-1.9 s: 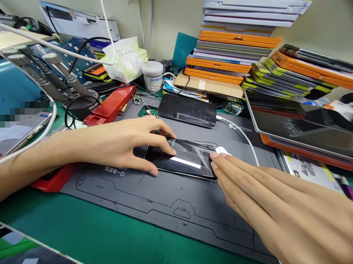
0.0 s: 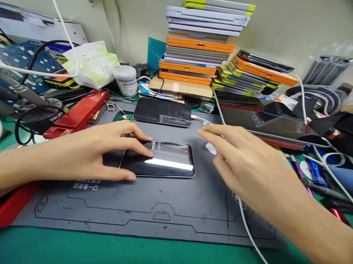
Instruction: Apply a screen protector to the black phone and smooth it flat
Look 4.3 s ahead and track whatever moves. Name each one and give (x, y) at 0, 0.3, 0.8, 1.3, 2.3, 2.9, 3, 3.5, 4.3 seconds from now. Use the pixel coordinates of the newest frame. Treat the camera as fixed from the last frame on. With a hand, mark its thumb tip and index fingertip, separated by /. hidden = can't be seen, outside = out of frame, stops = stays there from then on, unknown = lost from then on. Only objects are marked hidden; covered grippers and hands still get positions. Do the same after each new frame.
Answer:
right hand: (222, 150)/(202, 133) (190, 179)/(186, 139) (188, 173)/(184, 141) (188, 172)/(184, 142) (191, 172)/(184, 154) (194, 171)/(183, 154) (194, 170)/(182, 153) (189, 170)/(183, 150) (188, 156)/(182, 145)

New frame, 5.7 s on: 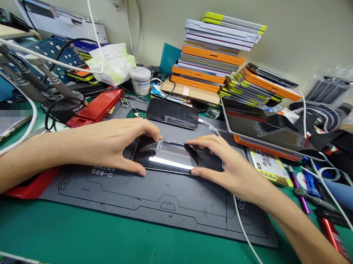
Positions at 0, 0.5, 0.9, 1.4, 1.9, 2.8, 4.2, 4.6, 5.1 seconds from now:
left hand: (144, 168)/(156, 140) (145, 166)/(166, 135) (145, 166)/(170, 134) (144, 168)/(170, 135) (145, 168)/(169, 137) (145, 168)/(168, 139) (145, 166)/(168, 135) (146, 168)/(168, 136) (137, 128)/(156, 129)
right hand: (190, 168)/(186, 144) (187, 161)/(186, 143) (187, 153)/(187, 144) (187, 142)/(187, 144) (190, 140)/(187, 143) (182, 166)/(183, 138) (179, 195)/(176, 168) (180, 194)/(174, 172) (176, 176)/(175, 142)

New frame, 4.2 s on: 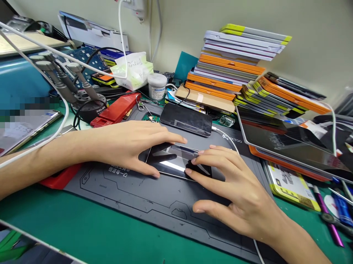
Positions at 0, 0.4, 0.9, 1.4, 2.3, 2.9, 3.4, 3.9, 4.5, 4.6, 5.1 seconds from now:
left hand: (158, 171)/(183, 142) (159, 173)/(183, 142) (153, 132)/(171, 134) (155, 133)/(163, 137) (154, 162)/(168, 146) (151, 162)/(167, 149) (152, 161)/(165, 150) (152, 161)/(166, 151) (153, 160)/(163, 152) stops
right hand: (193, 205)/(190, 176) (193, 204)/(188, 180) (189, 184)/(190, 150) (194, 178)/(186, 158) (188, 178)/(196, 146) stops

